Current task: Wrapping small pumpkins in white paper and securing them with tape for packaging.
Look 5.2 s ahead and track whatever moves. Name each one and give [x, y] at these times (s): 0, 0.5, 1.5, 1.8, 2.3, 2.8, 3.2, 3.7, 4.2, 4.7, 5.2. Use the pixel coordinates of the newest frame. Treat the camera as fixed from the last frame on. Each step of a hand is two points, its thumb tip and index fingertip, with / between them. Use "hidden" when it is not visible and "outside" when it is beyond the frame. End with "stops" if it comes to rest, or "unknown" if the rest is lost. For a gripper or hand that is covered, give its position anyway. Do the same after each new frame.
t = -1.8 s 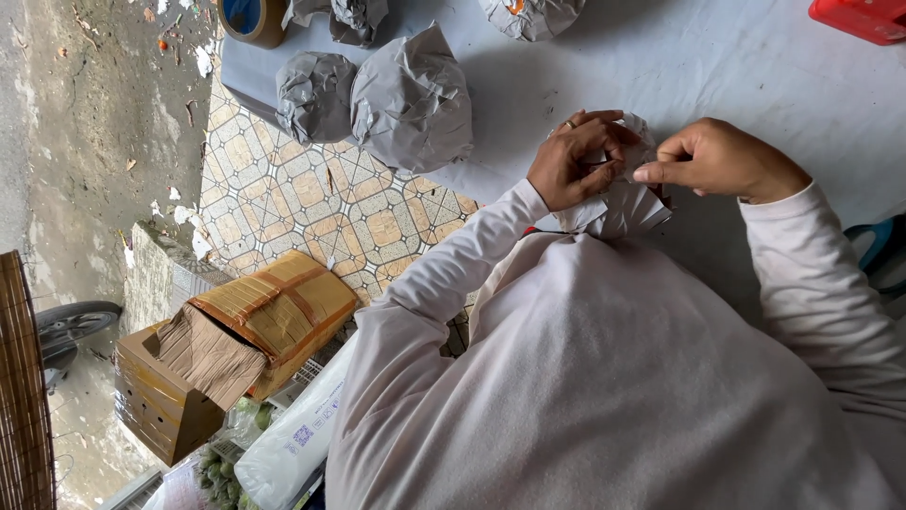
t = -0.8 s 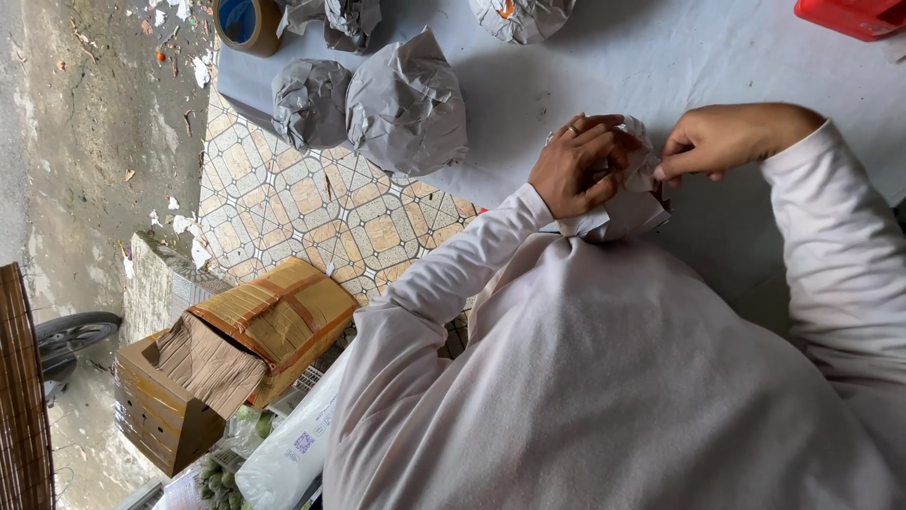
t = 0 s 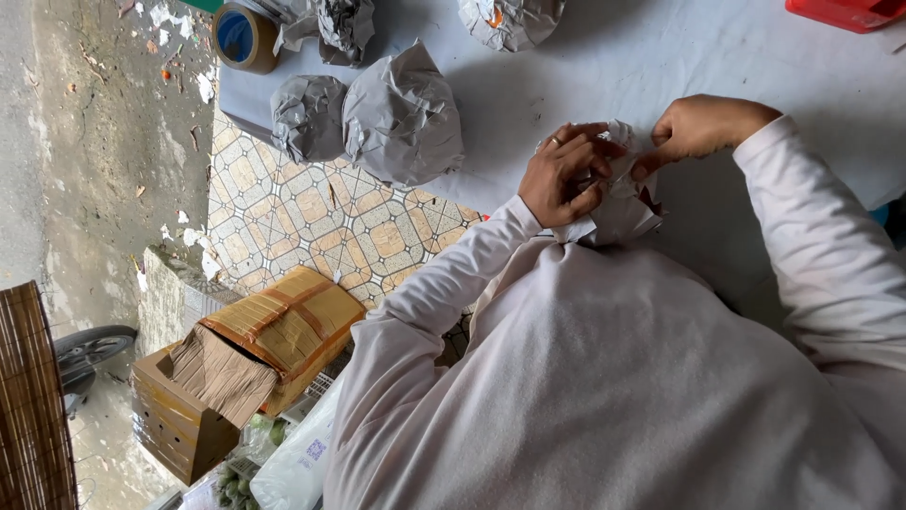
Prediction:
small pumpkin wrapped in white paper: [612, 187] [609, 188] [602, 182] [619, 172] [632, 182] [630, 177] [629, 179] [625, 180] stops
strip of clear tape: hidden hidden hidden hidden hidden hidden hidden [820, 102] [790, 106] [718, 123] [643, 141]
left hand: [597, 184]/[601, 179] [599, 188]/[600, 181] [597, 250]/[576, 127] [637, 228]/[632, 133] [641, 230]/[646, 154] [639, 223]/[652, 154] [633, 220]/[647, 153] [626, 219]/[637, 153] [628, 224]/[636, 157] [634, 225]/[636, 161] [634, 228]/[638, 163]
right hand: [629, 177]/[682, 149] [644, 164]/[643, 165] [581, 250]/[632, 150] [634, 208]/[642, 145] [696, 172]/[695, 132] [695, 139]/[708, 119] [866, 5]/outside [854, 48]/[844, 56] [793, 74]/[798, 72] [674, 93]/[688, 122] [650, 135]/[668, 164]

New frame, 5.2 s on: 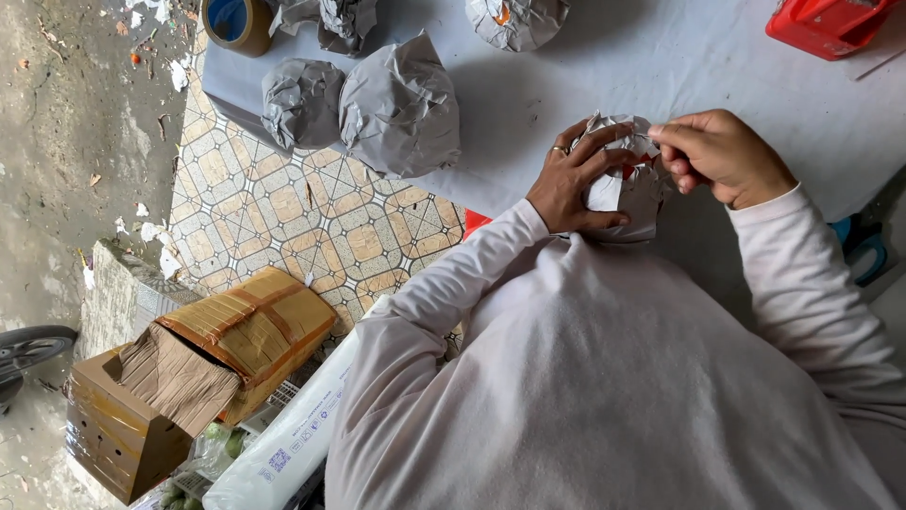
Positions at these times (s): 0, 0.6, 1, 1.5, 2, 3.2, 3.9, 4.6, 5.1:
strip of clear tape: hidden hidden hidden hidden hidden hidden hidden [782, 102] [713, 123]
left hand: [631, 222]/[637, 158] [634, 224]/[631, 136] [631, 218]/[630, 135] [627, 230]/[618, 125] [627, 230]/[619, 126] [626, 228]/[610, 125] [617, 224]/[603, 147] [626, 228]/[617, 136] [618, 234]/[609, 146]
right hand: [651, 130]/[667, 158] [637, 149]/[675, 177] [641, 146]/[682, 173] [703, 134]/[707, 133] [652, 140]/[658, 151] [619, 122]/[647, 134] [877, 11]/[876, 9] [825, 55]/[806, 70] [738, 84]/[740, 115]

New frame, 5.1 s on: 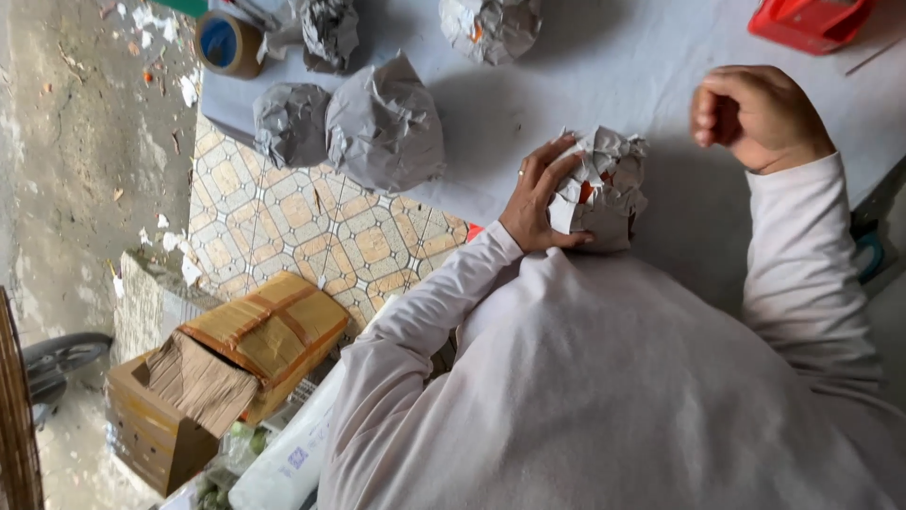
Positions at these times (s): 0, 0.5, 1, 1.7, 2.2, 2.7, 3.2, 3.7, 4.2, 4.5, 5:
small pumpkin wrapped in white paper: [599, 188] [589, 193] [588, 193] [583, 190] [561, 178] [598, 140] [598, 123] [600, 125] [595, 123] [586, 123] [577, 129]
strip of clear tape: [688, 126] [612, 154] [606, 163] hidden hidden hidden hidden hidden hidden hidden hidden
strip of clear tape: hidden hidden hidden hidden hidden hidden hidden [758, 107] [650, 129] [580, 144] [565, 151]
left hand: [594, 243]/[580, 157] [589, 245]/[575, 163] [592, 245]/[577, 165] [588, 212]/[592, 152] [489, 165]/[514, 150] [599, 213]/[566, 93] [588, 185]/[570, 69] [590, 188]/[573, 65] [599, 168]/[572, 65] [601, 159]/[571, 63] [603, 158]/[569, 63]
right hand: [707, 88]/[710, 119] [618, 150]/[642, 182] [608, 156]/[642, 186] [621, 181]/[614, 168] [631, 148]/[610, 127] [634, 175]/[642, 156] outside [787, 63]/[769, 72] [662, 92]/[668, 122] [594, 129]/[611, 161] [559, 83]/[555, 111]

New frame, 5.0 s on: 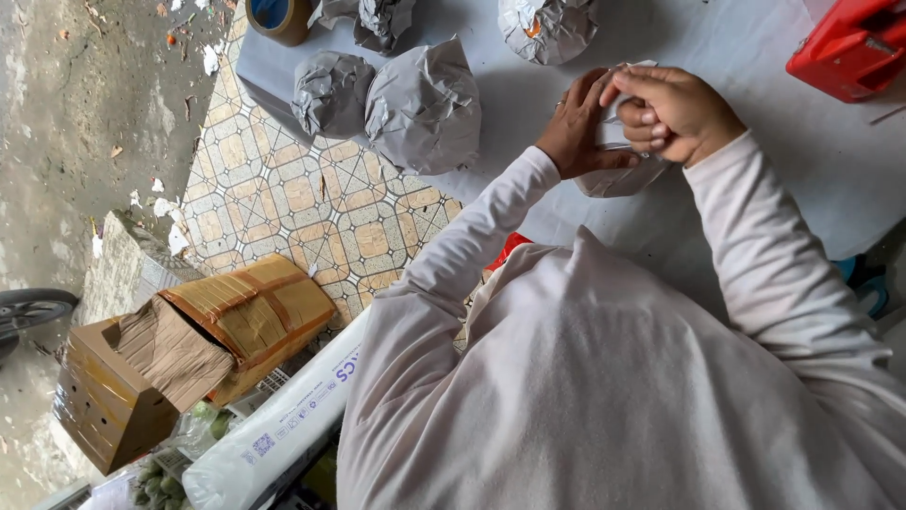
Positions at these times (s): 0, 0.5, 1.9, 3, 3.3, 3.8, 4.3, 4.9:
small pumpkin wrapped in white paper: [623, 130] [633, 126] [644, 120] [619, 113] [619, 109] [618, 108] [617, 109] [625, 111]
left hand: [638, 166]/[620, 69] [639, 165]/[622, 67] [618, 121]/[623, 57] [610, 114]/[616, 106] [611, 119]/[615, 107] [619, 129]/[620, 73] [614, 130]/[642, 97] [624, 131]/[648, 108]
right hand: [619, 78]/[611, 104] [644, 139]/[643, 168] [634, 96]/[625, 106] [650, 123]/[646, 152] [650, 128]/[650, 156] [654, 64]/[658, 98] [641, 111]/[641, 141] [658, 134]/[659, 158]

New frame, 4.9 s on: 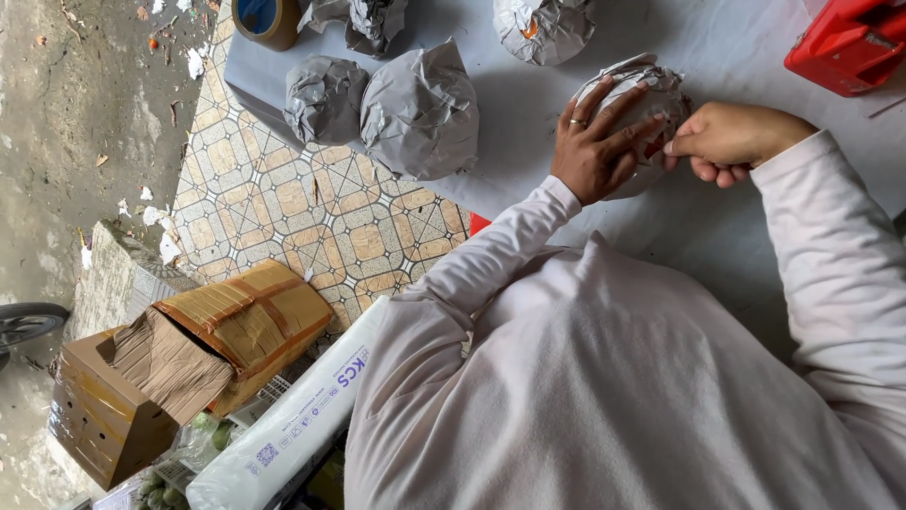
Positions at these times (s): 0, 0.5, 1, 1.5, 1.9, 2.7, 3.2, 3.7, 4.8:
small pumpkin wrapped in white paper: [634, 123] [627, 121] [630, 126] [625, 142] [625, 142] [621, 162] [627, 161] [633, 167] [634, 171]
strip of clear tape: hidden hidden hidden hidden hidden hidden hidden [806, 113] [653, 163]
left hand: [634, 143]/[659, 121] [614, 135]/[639, 109] [607, 138]/[633, 109] [595, 132]/[556, 77] [587, 198]/[597, 85] [596, 227]/[615, 143] [606, 225]/[622, 141] [608, 231]/[633, 146] [632, 203]/[648, 177]
right hand: [669, 146]/[670, 171] [680, 126]/[702, 165] [660, 168]/[671, 173] [628, 173]/[671, 97] [620, 195]/[672, 103] [859, 73]/[861, 63] [890, 7]/[888, 8] [817, 83]/[808, 85] [655, 158]/[693, 189]

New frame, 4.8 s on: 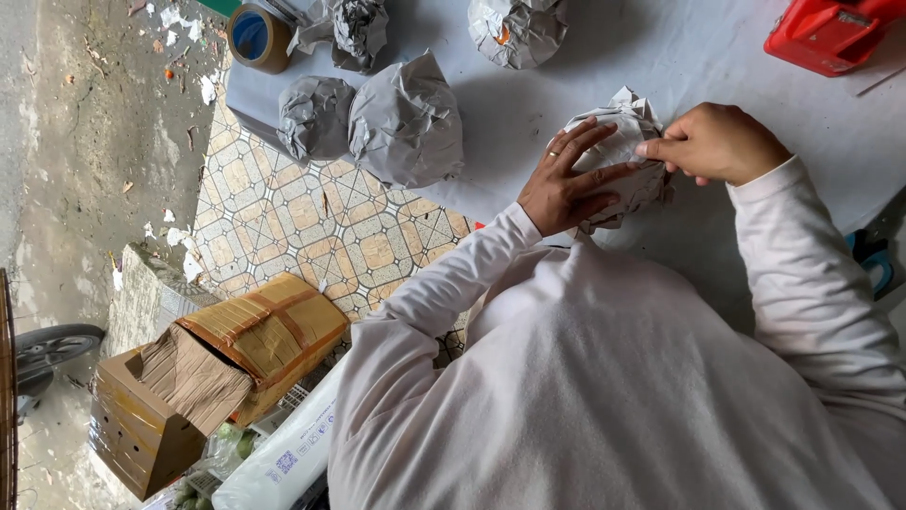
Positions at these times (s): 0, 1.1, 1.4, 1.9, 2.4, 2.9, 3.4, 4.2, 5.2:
small pumpkin wrapped in white paper: [617, 160] [611, 157] [606, 158] [600, 155] [604, 150] [620, 155] [631, 162] [634, 172] [617, 176]
strip of clear tape: hidden hidden hidden hidden hidden hidden hidden [776, 109] [642, 168]
left hand: [618, 192]/[630, 166] [606, 188]/[619, 161] [599, 187]/[611, 159] [577, 175]/[590, 138] [587, 193]/[556, 101] [613, 205]/[638, 88] [628, 227]/[652, 144] [634, 214]/[642, 183] [630, 220]/[626, 190]
right hand: [636, 146]/[678, 174] [648, 148]/[651, 154] [659, 146]/[655, 157] [691, 108]/[685, 102] [656, 118]/[646, 97] [652, 154]/[663, 103] outside [798, 67]/[784, 74] [647, 162]/[670, 193]

